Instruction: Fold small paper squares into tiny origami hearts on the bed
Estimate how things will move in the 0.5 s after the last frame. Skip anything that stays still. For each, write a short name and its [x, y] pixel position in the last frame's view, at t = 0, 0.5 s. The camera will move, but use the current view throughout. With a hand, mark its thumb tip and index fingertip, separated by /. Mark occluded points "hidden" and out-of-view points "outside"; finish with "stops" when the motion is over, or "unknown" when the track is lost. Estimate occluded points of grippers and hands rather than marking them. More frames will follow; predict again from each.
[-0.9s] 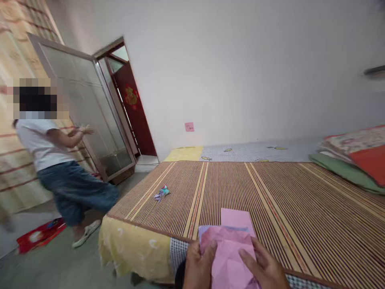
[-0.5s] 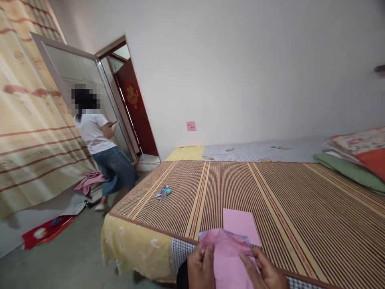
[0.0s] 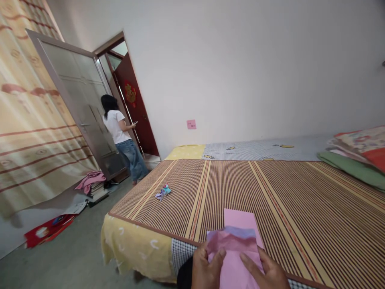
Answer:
light blue paper square: [237, 233] [244, 229]
left hand: [226, 248]/[228, 244] [212, 223]/[218, 227]

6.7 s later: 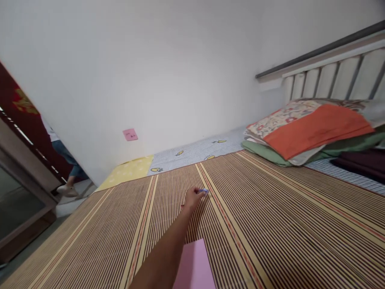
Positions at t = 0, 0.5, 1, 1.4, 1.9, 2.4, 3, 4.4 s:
creased pink paper square: hidden [231, 278] [175, 258] [148, 248] stops
light blue origami heart: [205, 191] [210, 194] [210, 194] [210, 194] [209, 194] [216, 192] [226, 191] [241, 186]
light blue origami heart: hidden [195, 198] [195, 198] [195, 198] [195, 198] [195, 198] [196, 200] [225, 190]
left hand: [202, 188]/[199, 185] [192, 270]/[202, 251] unknown

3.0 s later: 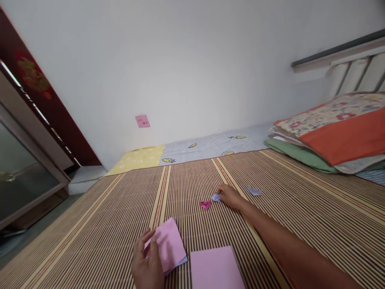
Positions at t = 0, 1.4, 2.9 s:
light blue origami heart: [254, 192] [273, 189] [272, 191]
light blue origami heart: [217, 197] [256, 191] [256, 191]
right hand: [214, 193]/[214, 188] [284, 189]/[280, 191] [205, 200]/[206, 195]

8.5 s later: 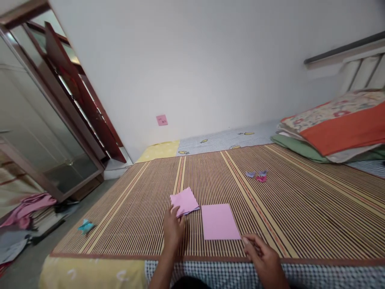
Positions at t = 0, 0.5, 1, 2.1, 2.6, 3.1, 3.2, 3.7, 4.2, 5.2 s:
creased pink paper square: [184, 201] [184, 199] [188, 195] [217, 211] [217, 212] [218, 211] [218, 210] [218, 209] [215, 205] [214, 199]
light blue paper square: [191, 211] [192, 206] [197, 199] [224, 228] [223, 228] [222, 229] [222, 229] [214, 228] [206, 185] [205, 181]
left hand: [181, 215]/[179, 207] [188, 210]/[186, 203] [182, 210]/[186, 198] [205, 199]/[203, 198] [203, 200]/[202, 204] [203, 196]/[202, 200] [204, 195]/[204, 199] [207, 195]/[208, 202] [202, 192]/[203, 200] [204, 193]/[205, 191]
right hand: [243, 239]/[241, 241] [247, 236]/[244, 240] [250, 231]/[244, 235] [226, 205]/[221, 203] [230, 208]/[227, 202] [227, 199]/[224, 202] [227, 198]/[224, 203] [228, 194]/[228, 204] unknown

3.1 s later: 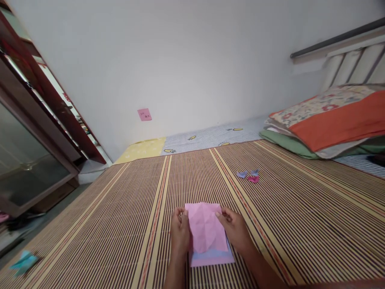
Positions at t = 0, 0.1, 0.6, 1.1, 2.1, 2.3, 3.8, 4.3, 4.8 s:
creased pink paper square: [206, 227] [206, 226] [206, 225] [202, 221] [201, 213] [180, 205] [186, 211] [190, 216] [193, 220]
light blue paper square: [212, 254] [212, 254] [201, 254] [192, 195] [190, 189] [198, 198] [208, 238] stops
left hand: [188, 209]/[187, 214] [189, 209]/[188, 213] [192, 209]/[194, 216] [186, 205]/[187, 214] [188, 207]/[191, 202] [171, 207]/[173, 202] [189, 213]/[192, 209] unknown

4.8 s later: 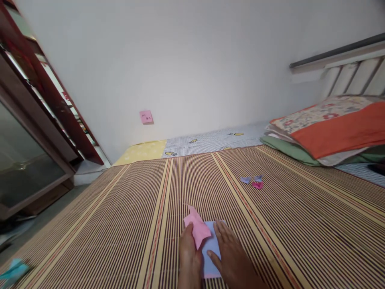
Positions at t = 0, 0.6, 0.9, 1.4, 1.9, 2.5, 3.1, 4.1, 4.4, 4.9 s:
creased pink paper square: [197, 227] [207, 220] [209, 220] [211, 220] [207, 222] [208, 215] [210, 215] [204, 216] [210, 220] [209, 218]
left hand: [195, 222]/[196, 221] [198, 215]/[197, 216] [200, 209]/[199, 209] [199, 212]/[200, 209] [193, 214]/[193, 210] [197, 216]/[196, 209] [199, 212]/[197, 216] [202, 213]/[204, 213] [208, 218]/[207, 214] [206, 215]/[202, 210]
right hand: [211, 248]/[213, 226] [215, 211]/[210, 216] [217, 210]/[212, 214] [221, 209]/[216, 209] [218, 214]/[215, 213] [221, 214]/[219, 211] [213, 215]/[214, 224] [215, 221]/[216, 222] [215, 215]/[214, 206] [214, 216]/[214, 204]

